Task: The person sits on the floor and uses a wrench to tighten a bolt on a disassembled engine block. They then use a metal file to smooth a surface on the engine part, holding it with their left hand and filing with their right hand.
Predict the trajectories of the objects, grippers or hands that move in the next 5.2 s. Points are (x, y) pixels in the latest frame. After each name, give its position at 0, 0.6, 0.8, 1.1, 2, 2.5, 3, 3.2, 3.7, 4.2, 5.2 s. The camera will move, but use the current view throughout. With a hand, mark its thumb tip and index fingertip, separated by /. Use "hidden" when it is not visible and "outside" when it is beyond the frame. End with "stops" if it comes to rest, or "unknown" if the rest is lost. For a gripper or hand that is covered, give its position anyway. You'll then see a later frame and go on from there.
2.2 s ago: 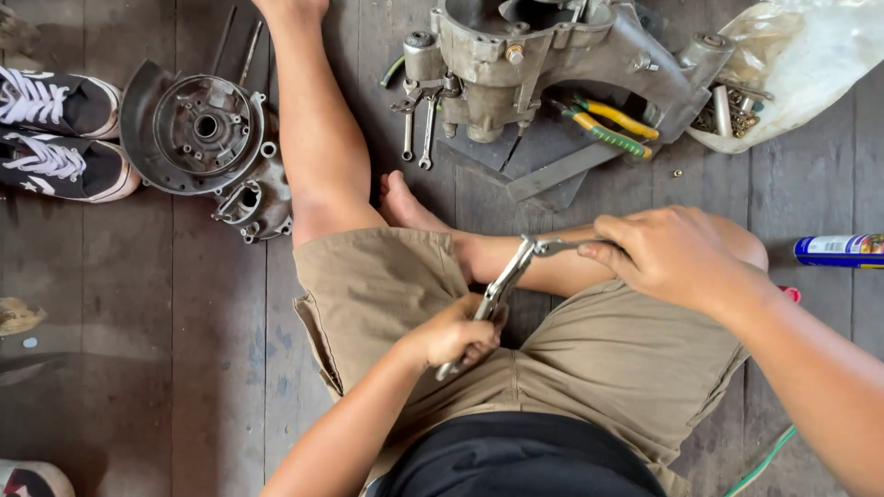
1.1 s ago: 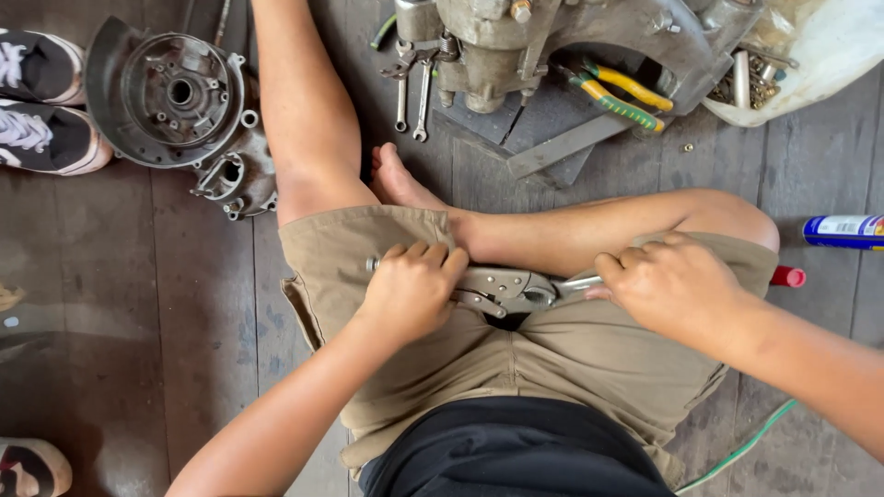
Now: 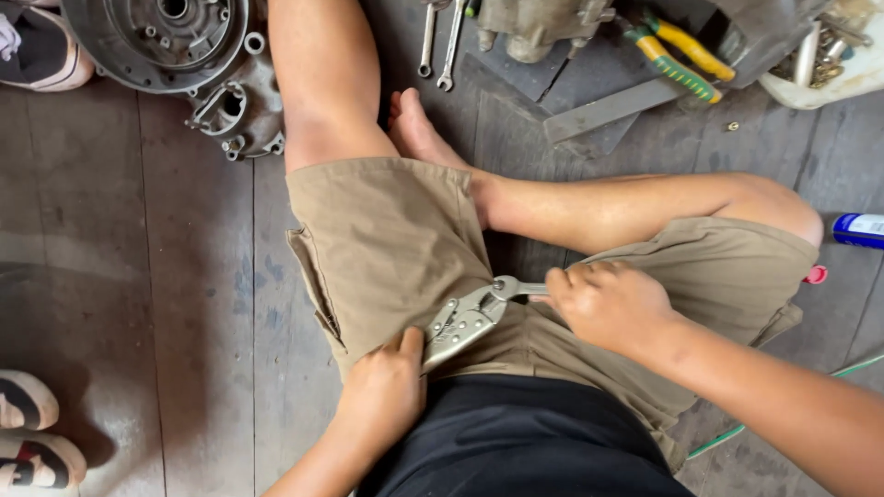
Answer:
silver locking pliers: (456, 327) (414, 309) (423, 307) (421, 306) (520, 184) (539, 169) (523, 182) (528, 180) (563, 143) (562, 116) (528, 140)
large open-ended wrench: (544, 290) (476, 255) (479, 248) (480, 239) (633, 40) stops
left hand: (413, 365)/(410, 347) (390, 353)/(386, 334) (393, 355)/(387, 336) (391, 347)/(388, 329) (516, 206)/(511, 213) (532, 177)/(536, 189) (527, 167)/(533, 189) (525, 173)/(533, 174) (553, 198)/(537, 208) (523, 181)/(508, 179) (510, 174)/(506, 199)
right hand: (549, 285)/(574, 287) (489, 242)/(514, 242) (489, 239)/(512, 230) (486, 236)/(502, 218) (601, 140)/(616, 116) (531, 195)/(520, 227) (516, 209)/(514, 241) (517, 208)/(519, 241) (569, 165)/(548, 184) (587, 177)/(566, 215) (587, 91)/(604, 79)

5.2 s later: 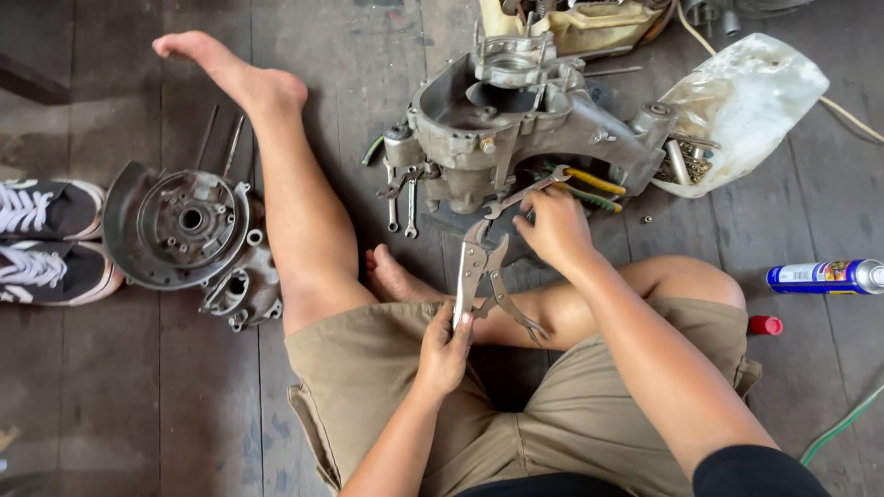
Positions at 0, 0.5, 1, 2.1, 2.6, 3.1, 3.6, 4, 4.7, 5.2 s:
silver locking pliers: (477, 279) (487, 282) (503, 310) (388, 257) (408, 200) (405, 186) stops
flat metal file: (539, 248) (539, 248) (539, 248) (539, 248) (539, 248) (531, 249) (437, 212) (443, 234) (434, 217) (405, 225)
left hand: (469, 307)/(470, 328) (477, 316)/(482, 320) (474, 338)/(493, 339) (425, 290)/(397, 263) (417, 232)/(396, 205) (402, 209)/(396, 184) (416, 208)/(416, 206) (423, 207)/(423, 204) (435, 206)/(420, 197) (432, 218)/(416, 205)
right hand: (518, 229)/(528, 218) (693, 233)/(700, 212) (510, 358)/(499, 335) (537, 301)/(510, 286) (587, 275)/(582, 240) (583, 264)/(582, 232) (506, 255)/(486, 230) (511, 275)/(499, 247) (522, 261)/(499, 224) (490, 273)/(478, 227)

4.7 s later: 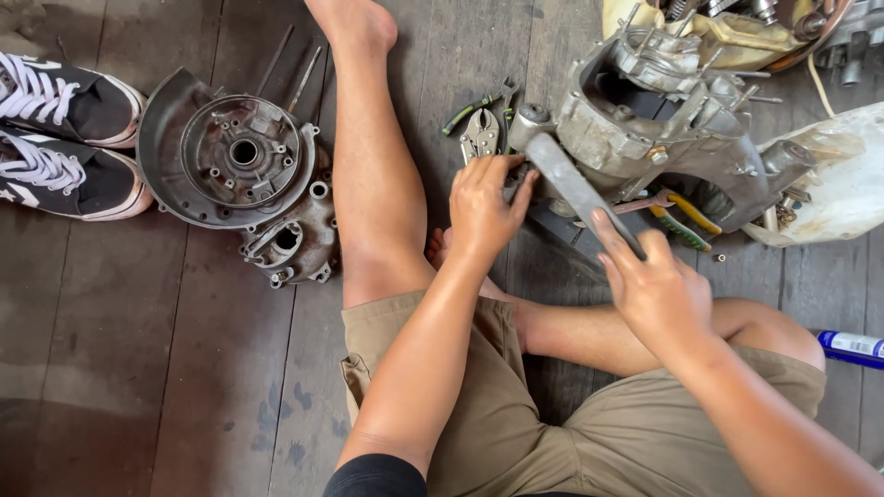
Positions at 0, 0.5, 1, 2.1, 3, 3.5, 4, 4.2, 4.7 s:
flat metal file: (583, 197) (559, 203) (590, 225) (584, 204) (594, 197) (581, 202) stops
left hand: (532, 177)/(518, 162) (518, 189)/(509, 170) (520, 195)/(516, 181) (517, 194)/(512, 179) (518, 197)/(511, 178) (518, 201)/(510, 183) (523, 203)/(514, 190) stops
right hand: (613, 262)/(602, 216) (583, 270)/(583, 214) (624, 293)/(611, 238) (631, 255)/(600, 214) (649, 242)/(617, 210) (624, 266)/(607, 213) (624, 277)/(601, 221) (629, 269)/(606, 216) (654, 269)/(603, 208)

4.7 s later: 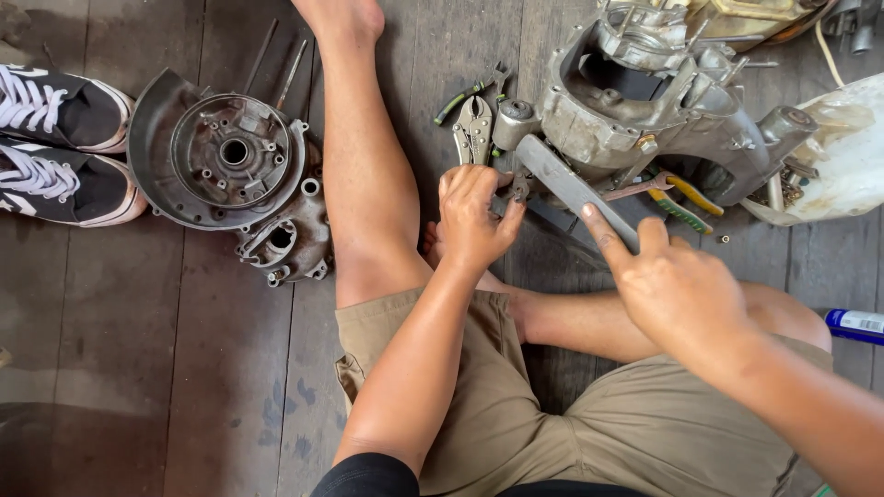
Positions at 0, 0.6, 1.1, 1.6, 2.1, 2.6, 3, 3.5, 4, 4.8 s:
flat metal file: (577, 193) (606, 188) (582, 199) (588, 202) (587, 201) (636, 275) outside outside outside (592, 190)
left hand: (516, 197)/(508, 182) (511, 194)/(503, 183) (513, 202)/(505, 188) (509, 191)/(505, 176) (509, 190)/(503, 177) (540, 182)/(502, 169) (522, 252)/(499, 217) outside (605, 217)/(569, 174) (506, 174)/(492, 146)
right hand: (651, 256)/(597, 197) (653, 266)/(630, 199) (636, 270)/(605, 210) (637, 271)/(606, 215) (643, 273)/(618, 206) (669, 350)/(650, 288) outside outside outside (629, 209)/(645, 200)

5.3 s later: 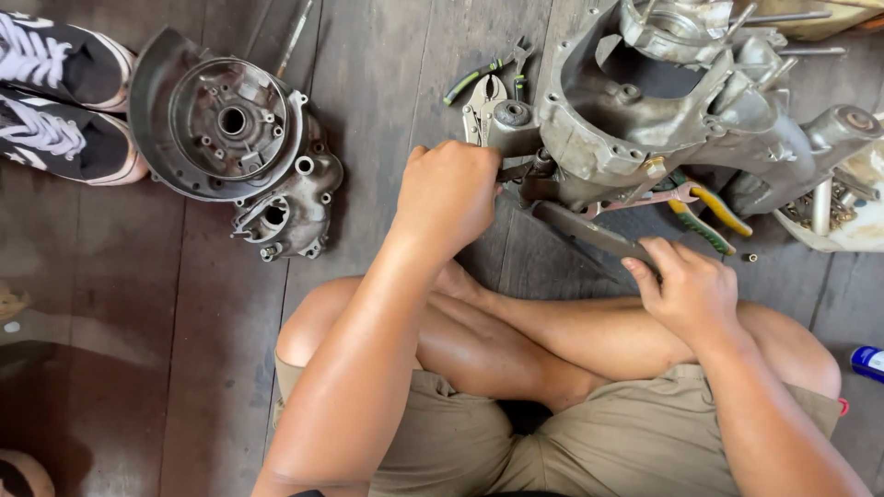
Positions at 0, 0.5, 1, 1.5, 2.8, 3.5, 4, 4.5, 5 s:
flat metal file: (597, 236) (590, 235) (561, 236) (569, 227) (549, 182) (554, 186) (567, 220) (581, 234) (584, 223)
left hand: (484, 187)/(476, 184) (503, 180)/(488, 182) (498, 184)/(486, 175) (504, 182)/(483, 177) (500, 181)/(485, 176) (499, 174)/(480, 174) (500, 168)/(479, 171) (503, 172)/(481, 175) (497, 175)/(483, 174)
right hand: (631, 257)/(647, 244) (626, 263)/(641, 247) (593, 264)/(606, 244) (599, 261)/(613, 240) (568, 226)/(587, 223) (568, 237)/(594, 229) (578, 254)/(599, 263) (596, 274)/(617, 275) (599, 267)/(623, 261)

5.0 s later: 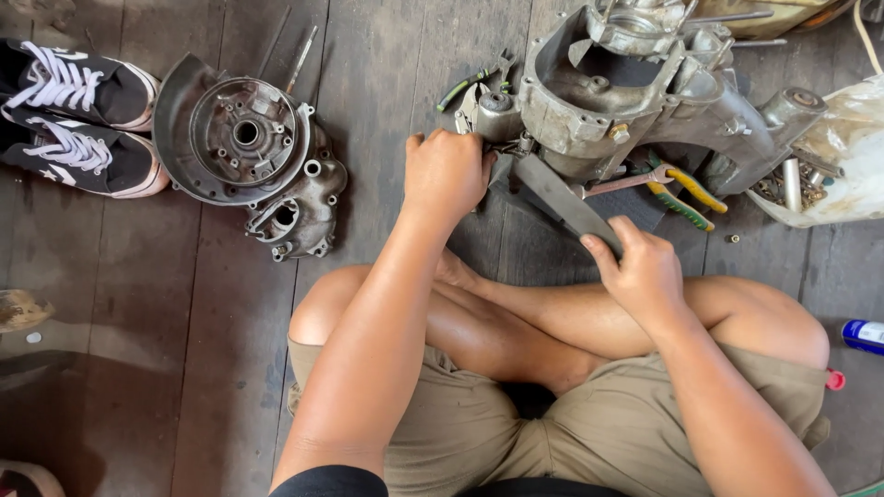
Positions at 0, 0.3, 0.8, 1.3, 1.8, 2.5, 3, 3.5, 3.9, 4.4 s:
flat metal file: (566, 204) (545, 187) (542, 183) (546, 193) (553, 194) (578, 204) (558, 200) (544, 177) (566, 196) (533, 173)
left hand: (485, 163)/(473, 164) (477, 170)/(471, 163) (476, 165)/(469, 163) (483, 163)/(473, 163) (481, 167)/(473, 167) (492, 195)/(480, 192) (501, 184)/(485, 187) (504, 178)/(490, 183) stops
right hand: (582, 243)/(604, 238) (568, 225)/(588, 225) (571, 218)/(593, 210) (574, 228)/(597, 221) (579, 228)/(604, 220) (593, 236)/(618, 233) (579, 236)/(586, 257) (564, 217)/(587, 218) (587, 244)/(613, 241) (561, 216)/(586, 216)

